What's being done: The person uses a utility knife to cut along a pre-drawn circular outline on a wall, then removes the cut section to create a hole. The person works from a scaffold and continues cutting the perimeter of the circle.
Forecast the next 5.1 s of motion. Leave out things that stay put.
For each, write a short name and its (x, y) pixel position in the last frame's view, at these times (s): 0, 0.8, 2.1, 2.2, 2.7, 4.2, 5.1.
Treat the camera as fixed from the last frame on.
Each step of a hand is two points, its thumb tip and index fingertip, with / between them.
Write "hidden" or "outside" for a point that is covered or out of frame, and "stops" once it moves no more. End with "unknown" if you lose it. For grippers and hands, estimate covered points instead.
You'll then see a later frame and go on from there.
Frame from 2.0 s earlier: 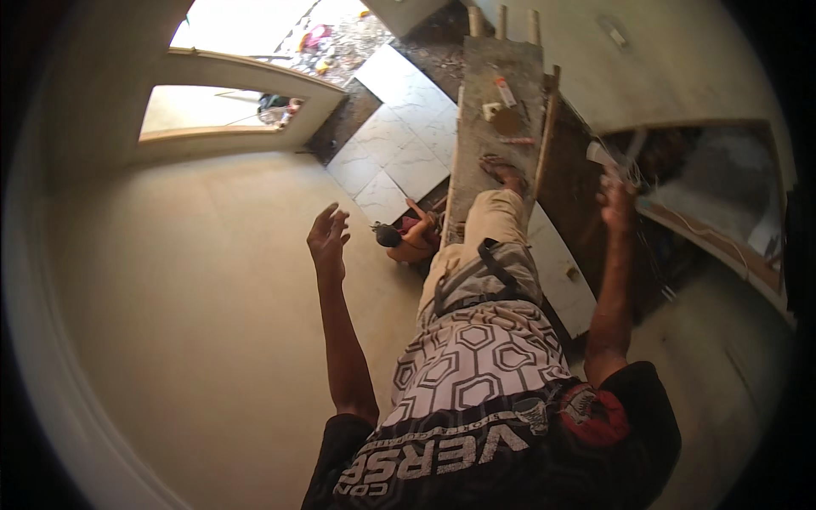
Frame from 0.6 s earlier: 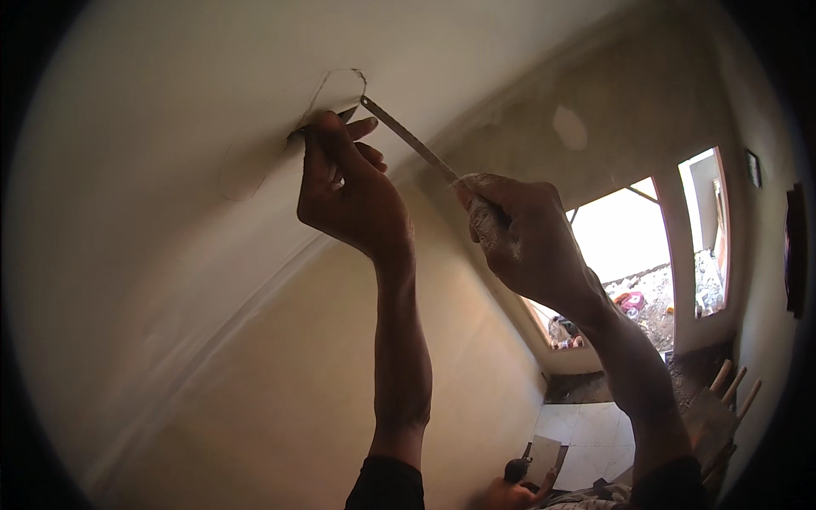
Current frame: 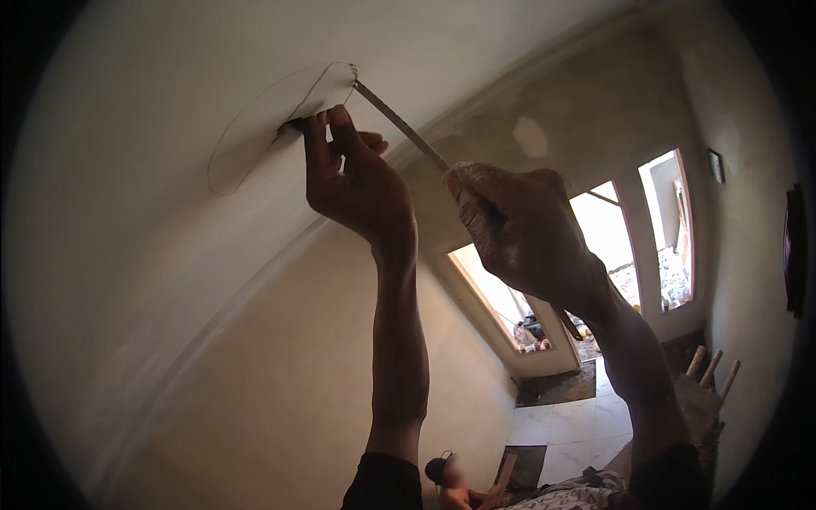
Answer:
hacksaw blade: (440, 163) (413, 112) (411, 118) (409, 118) (406, 84) (391, 63) (424, 98)
left hand: (339, 110)/(339, 102) (347, 73)/(342, 67) (362, 65)/(354, 65) (362, 64)/(353, 64) (369, 60)/(360, 61) (380, 54)/(364, 62) (372, 55)/(359, 63)
right hand: (463, 196)/(462, 191) (449, 161)/(441, 150) (434, 142)/(433, 135) (429, 134)/(429, 129) (420, 141)/(428, 111) (433, 104)/(424, 90) (470, 160)/(461, 137)

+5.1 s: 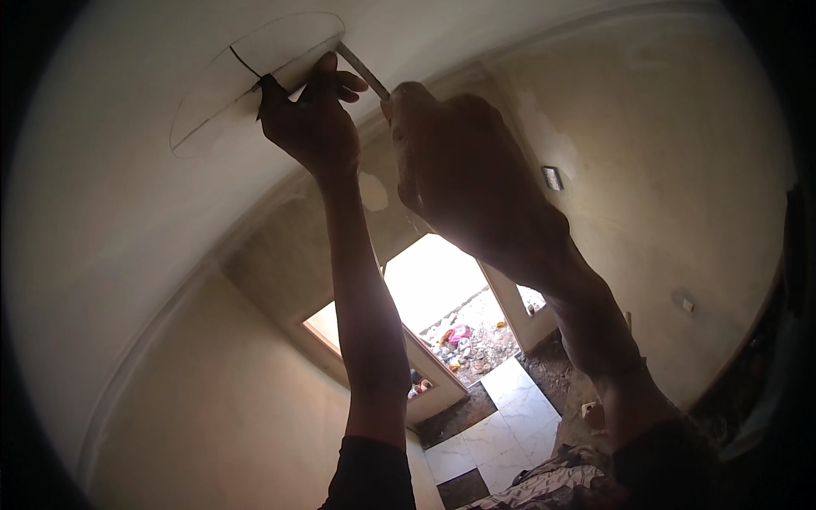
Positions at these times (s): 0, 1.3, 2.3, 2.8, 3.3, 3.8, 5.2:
hacksaw blade: (380, 92) (356, 65) (354, 58) (365, 68) (361, 86) (356, 66) (470, 341)
white wedge-shaped drywall piece: (303, 64) (303, 64) (303, 64) (303, 64) (303, 64) (303, 64) (387, 322)
left hand: (330, 55)/(311, 62) (294, 78)/(284, 82) (300, 80)/(296, 81) (300, 87)/(300, 86) (297, 82)/(298, 81) (296, 83)/(298, 83) (372, 323)/(379, 311)
right hand: (413, 145)/(408, 124) (360, 73)/(358, 83) (357, 63)/(356, 80) (372, 72)/(366, 85) (373, 88)/(359, 101) (368, 72)/(354, 83) (506, 347)/(494, 364)

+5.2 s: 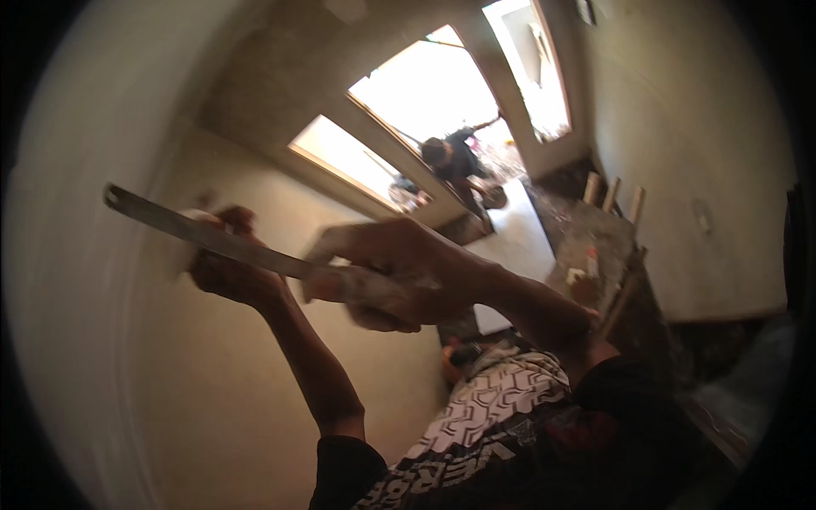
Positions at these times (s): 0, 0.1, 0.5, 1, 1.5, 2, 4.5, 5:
hacksaw blade: (274, 260) (397, 260) (519, 311) (608, 313) (625, 290) (616, 309) hidden (531, 311)
white wedge-shaped drywall piece: (194, 229) (324, 254) (511, 330) (592, 311) (615, 284) (624, 273) hidden hidden
left hand: (198, 220)/(208, 200) (334, 259)/(343, 251) (510, 342)/(513, 339) (469, 389)/(469, 390) (481, 421)/(483, 423) (486, 405)/(485, 405) unknown
right hand: (331, 275)/(323, 289) (432, 285)/(424, 277) (518, 336)/(523, 331) (598, 314)/(599, 321) (618, 289)/(618, 291) (612, 309)/(614, 316) (564, 309)/(564, 309) (537, 322)/(536, 321)

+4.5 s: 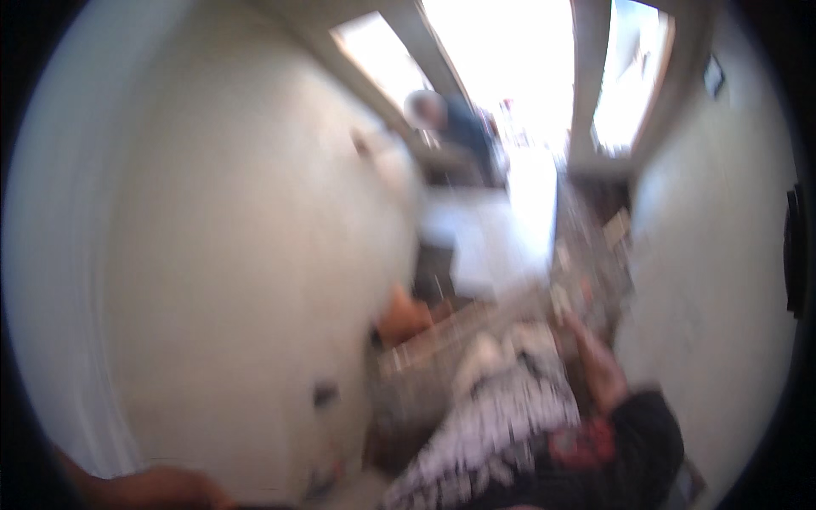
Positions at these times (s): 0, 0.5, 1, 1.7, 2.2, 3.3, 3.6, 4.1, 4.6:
hacksaw blade: hidden (528, 306) (538, 302) (550, 296) (426, 320) (331, 362) (234, 278) (230, 304) (223, 329)
right hand: (559, 319)/(558, 318) (529, 319)/(529, 317) (550, 331)/(551, 334) (551, 301)/(552, 308) (451, 325)/(436, 321) (347, 392)/(332, 364) (264, 420)/(225, 316) (248, 397)/(243, 355) (244, 336)/(230, 329)

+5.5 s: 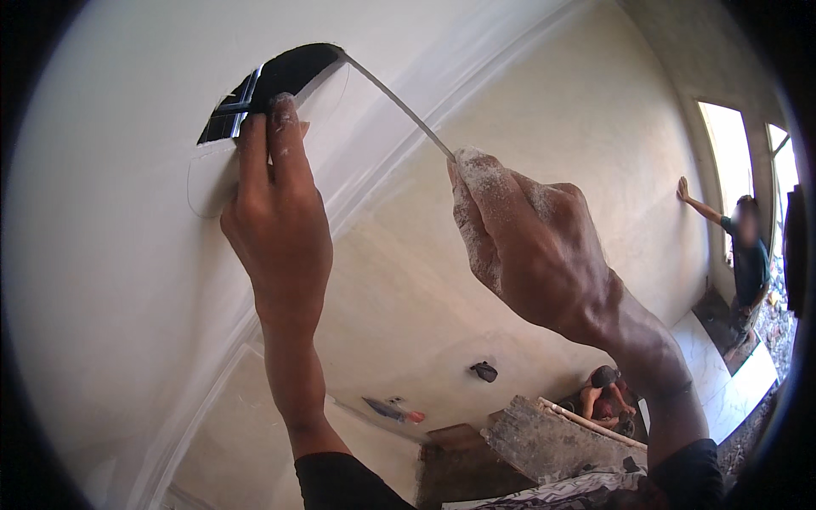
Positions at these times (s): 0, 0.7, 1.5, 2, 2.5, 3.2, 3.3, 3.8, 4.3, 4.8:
hacksaw blade: (444, 149) (381, 61) (415, 86) (412, 90) (364, 47) (418, 99) (367, 57) (371, 84) (372, 92) (389, 117)
left hand: (292, 138)/(286, 105) (284, 122)/(291, 82) (276, 112)/(281, 69) (270, 118)/(274, 79) (260, 127)/(263, 82) (254, 136)/(256, 92) (253, 129)/(255, 81) (305, 216)/(310, 157) (266, 133)/(272, 72) (268, 120)/(276, 82)
right hand: (474, 204)/(464, 169) (425, 119)/(424, 120) (449, 125)/(451, 123) (447, 142)/(438, 129) (422, 120)/(420, 117) (436, 135)/(438, 130) (407, 108)/(414, 108) (414, 124)/(398, 115) (422, 151)/(419, 142) (437, 183)/(402, 143)

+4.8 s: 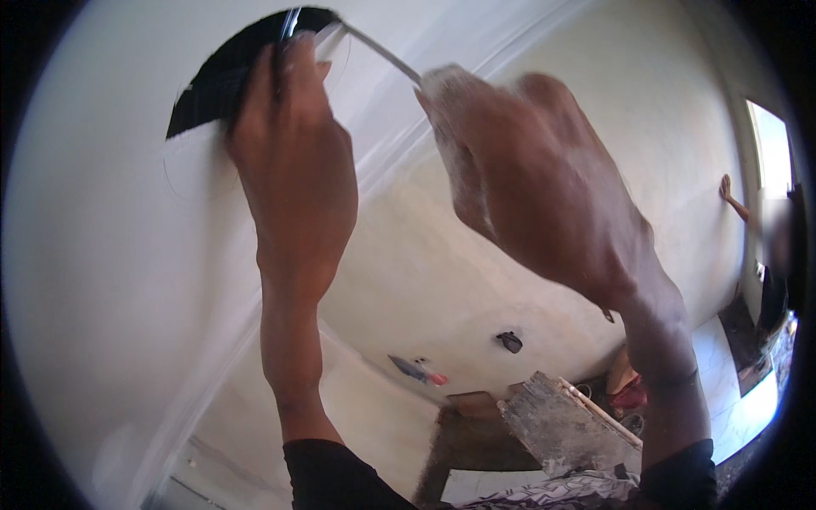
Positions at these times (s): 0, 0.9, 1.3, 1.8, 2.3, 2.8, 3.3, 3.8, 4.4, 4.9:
hacksaw blade: (414, 78) (406, 73) (380, 49) (415, 33) (427, 75) (366, 39) (407, 58) (388, 57) (382, 59) (402, 69)
left hand: (306, 80)/(312, 47) (317, 62)/(310, 47) (298, 94)/(278, 88) (303, 82)/(304, 57) (274, 94)/(280, 56) (266, 99)/(268, 58) (272, 94)/(276, 55) (261, 101)/(267, 60) (274, 100)/(274, 67) (276, 105)/(276, 76)
right hand: (458, 138)/(426, 101) (439, 116)/(431, 105) (411, 104)/(400, 93) (458, 103)/(453, 104) (450, 128)/(446, 110) (413, 96)/(414, 90) (432, 118)/(430, 115) (417, 89)/(424, 94) (423, 103)/(424, 101) (438, 148)/(432, 122)

